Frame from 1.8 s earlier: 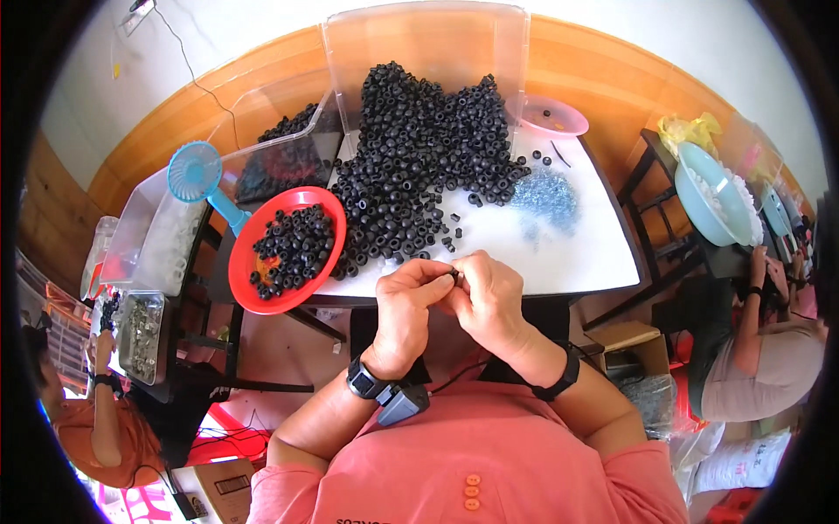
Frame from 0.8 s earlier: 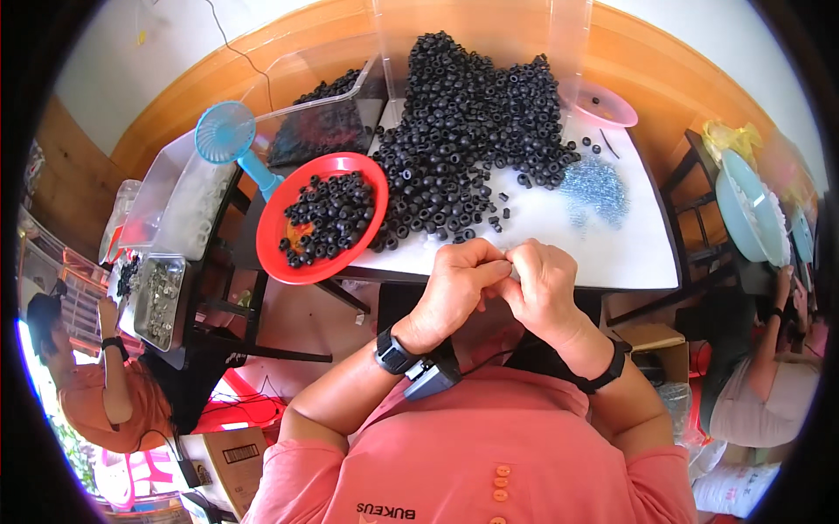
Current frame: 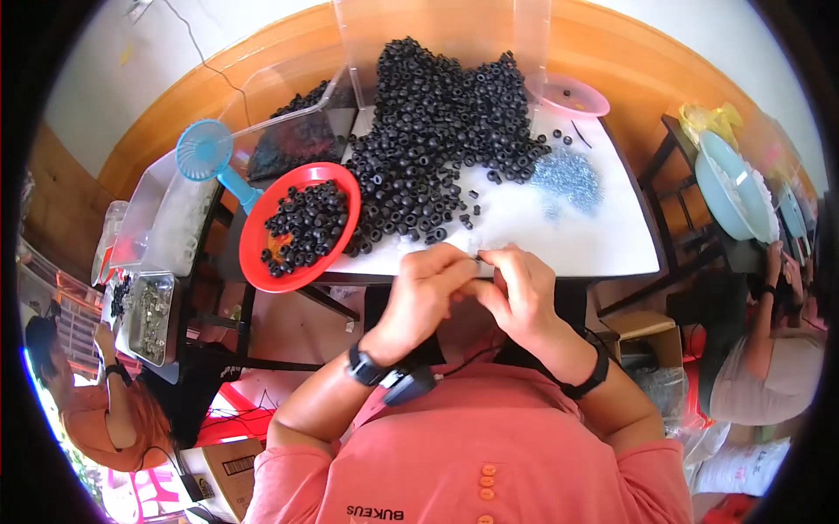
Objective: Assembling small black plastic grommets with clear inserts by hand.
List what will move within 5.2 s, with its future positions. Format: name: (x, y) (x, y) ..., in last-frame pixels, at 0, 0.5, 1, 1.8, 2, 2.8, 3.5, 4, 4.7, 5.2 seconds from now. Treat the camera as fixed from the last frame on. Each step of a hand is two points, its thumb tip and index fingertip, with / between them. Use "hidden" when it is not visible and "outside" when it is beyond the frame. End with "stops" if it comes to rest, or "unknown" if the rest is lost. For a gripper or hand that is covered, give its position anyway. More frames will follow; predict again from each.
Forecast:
black plastic grommet: hidden hidden hidden hidden (463, 187) (478, 224) (471, 241) (481, 251) stops
left hand: (463, 260)/(468, 267) (317, 216)/(310, 204) (269, 232)/(278, 226) (397, 344)/(396, 325) (440, 303)/(441, 289) (471, 241)/(477, 224) (469, 250)/(475, 235) (475, 261)/(483, 244) stops
right hand: (477, 282)/(495, 272) (556, 349)/(559, 339) (590, 430)/(590, 420) (474, 224)/(475, 218) (469, 189)/(469, 181) (486, 221)/(484, 213) (543, 217)/(545, 215) (548, 209)/(550, 204) (542, 206)/(540, 203) (535, 226)/(534, 223)

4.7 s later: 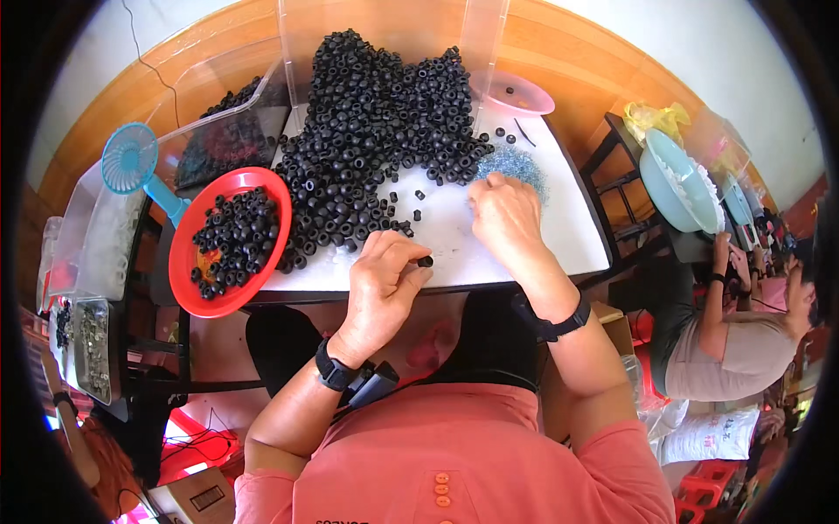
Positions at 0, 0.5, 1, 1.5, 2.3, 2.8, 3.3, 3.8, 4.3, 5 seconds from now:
black plastic grommet: (425, 262) (424, 261) (417, 256) (408, 255) (392, 253) (412, 260) (411, 257) (413, 257) (417, 258) (420, 259)
small black plastic sleeve: (417, 215) (417, 215) (417, 215) (417, 215) (435, 220) (466, 231) (463, 229) (460, 227) (451, 230) hidden
left hand: (419, 272)/(425, 254) (418, 269)/(425, 252) (415, 262)/(419, 251) (405, 259)/(411, 249) (390, 260)/(397, 245) (406, 267)/(411, 251) (403, 260)/(411, 247) (406, 261)/(412, 251) (412, 262)/(416, 251) (413, 265)/(418, 254)
right hand: (481, 206)/(479, 203) (475, 227)/(473, 225) (461, 234)/(463, 233) (409, 267)/(409, 254) (444, 225)/(446, 222) (476, 233)/(473, 229) (469, 233)/(471, 232) (464, 233)/(469, 228) (461, 235)/(463, 227) (458, 232)/(458, 232)

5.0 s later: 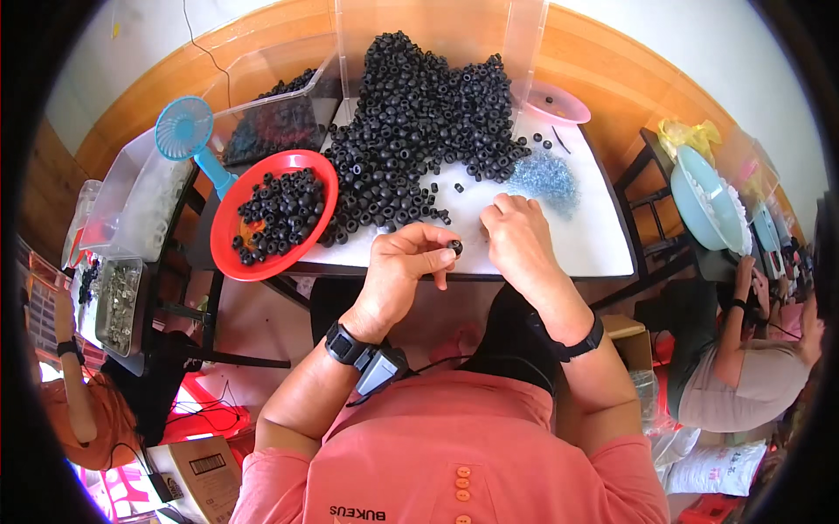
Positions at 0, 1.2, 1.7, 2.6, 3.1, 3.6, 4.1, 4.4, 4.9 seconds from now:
small black plastic sleeve: hidden (491, 225) (482, 226) (455, 231) (457, 237) hidden hidden hidden hidden
left hand: (448, 252)/(453, 242) (443, 244)/(452, 240) (446, 246)/(454, 238) (448, 243)/(453, 236) (448, 245)/(453, 239) (449, 248)/(453, 243) (450, 249)/(455, 244) (453, 247)/(457, 244) (456, 255)/(459, 264)
right hand: (492, 227)/(492, 227) (498, 228)/(496, 223) (487, 229)/(488, 222) (458, 232)/(463, 227) (462, 238)/(465, 233) (463, 253)/(465, 244) (463, 259)/(469, 249) (451, 259)/(463, 249) (454, 265)/(469, 250)

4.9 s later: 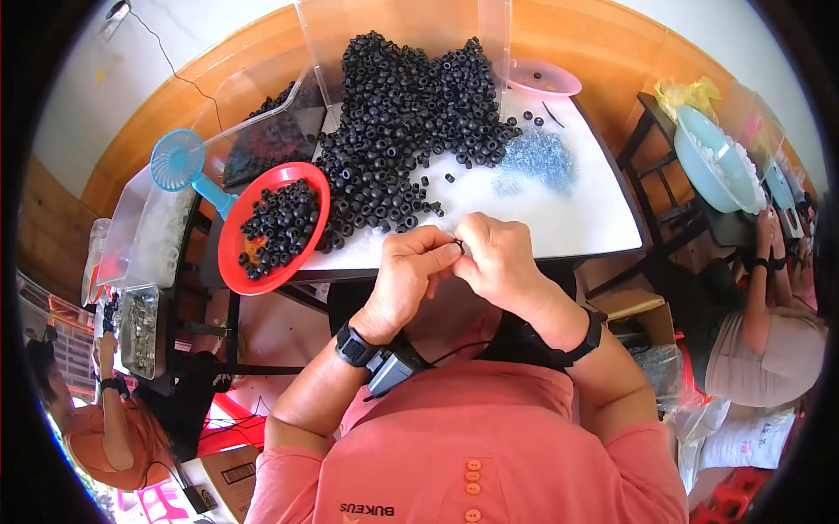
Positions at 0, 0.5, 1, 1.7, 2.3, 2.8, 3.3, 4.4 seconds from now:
left hand: (454, 247)/(459, 255) (374, 228)/(377, 230) (499, 240)/(503, 184) (470, 253)/(478, 218) (464, 196)/(463, 194) (461, 232)/(471, 240) (448, 239)/(459, 249) (407, 205)/(402, 202)
right hand: (454, 257)/(465, 240) (478, 247)/(490, 228) (523, 214)/(521, 197) (520, 220)/(520, 199) (528, 220)/(532, 211) (483, 250)/(491, 237) (471, 249)/(477, 241) (493, 232)/(498, 230)

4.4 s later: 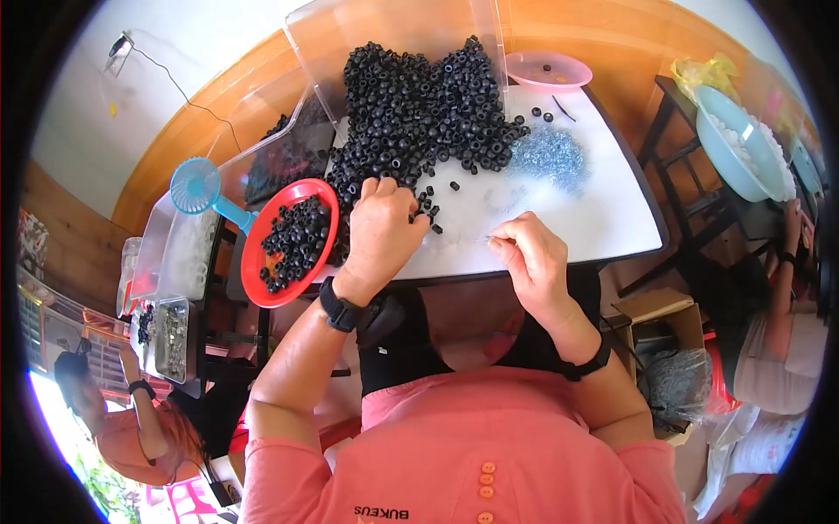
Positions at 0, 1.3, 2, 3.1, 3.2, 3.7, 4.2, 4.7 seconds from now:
black plastic grommet: hidden (477, 240) (476, 257) (451, 254) (452, 254) (446, 249) (451, 233) (456, 235)
left hand: (414, 215)/(409, 212) (464, 248)/(473, 236) (474, 263)/(478, 249) (449, 257)/(455, 251) (449, 259)/(455, 252) (444, 257)/(449, 245) (450, 240)/(454, 228) (452, 245)/(457, 231)
right hand: (498, 239)/(502, 237) (500, 239)/(504, 236) (486, 253)/(490, 249) (449, 242)/(458, 244) (450, 240)/(460, 242) (482, 184)/(479, 178) (490, 239)/(490, 234) (494, 244)/(492, 239)

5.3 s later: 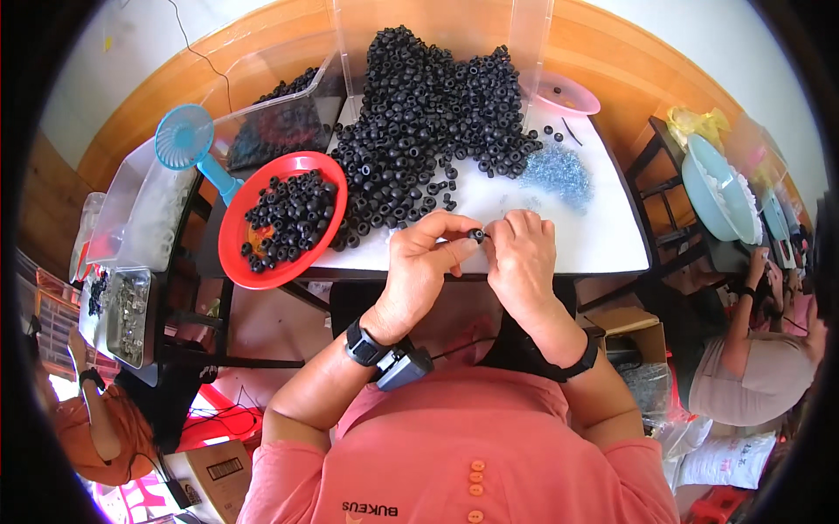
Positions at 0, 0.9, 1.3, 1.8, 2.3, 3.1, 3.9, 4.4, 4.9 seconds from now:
black plastic grommet: (476, 236) (468, 236) (470, 239) (471, 244) (470, 241) (476, 247) (479, 250) (436, 235) hidden
small black plastic sleeve: (488, 234) (470, 228) (475, 234) hidden hidden hidden hidden hidden hidden
left hand: (465, 244)/(474, 229) (467, 243)/(469, 234) (465, 246)/(470, 237) (466, 251)/(470, 238) (465, 245)/(468, 237) (470, 248)/(473, 243) (474, 248)/(477, 258) (428, 240)/(431, 246) (459, 221)/(463, 210)
right hand: (492, 241)/(493, 238) (474, 233)/(481, 229) (485, 235)/(483, 229) (484, 246)/(484, 238) (484, 242)/(485, 236) (486, 258)/(491, 251) (473, 260)/(492, 246) (484, 261)/(502, 249) (542, 222)/(555, 232)

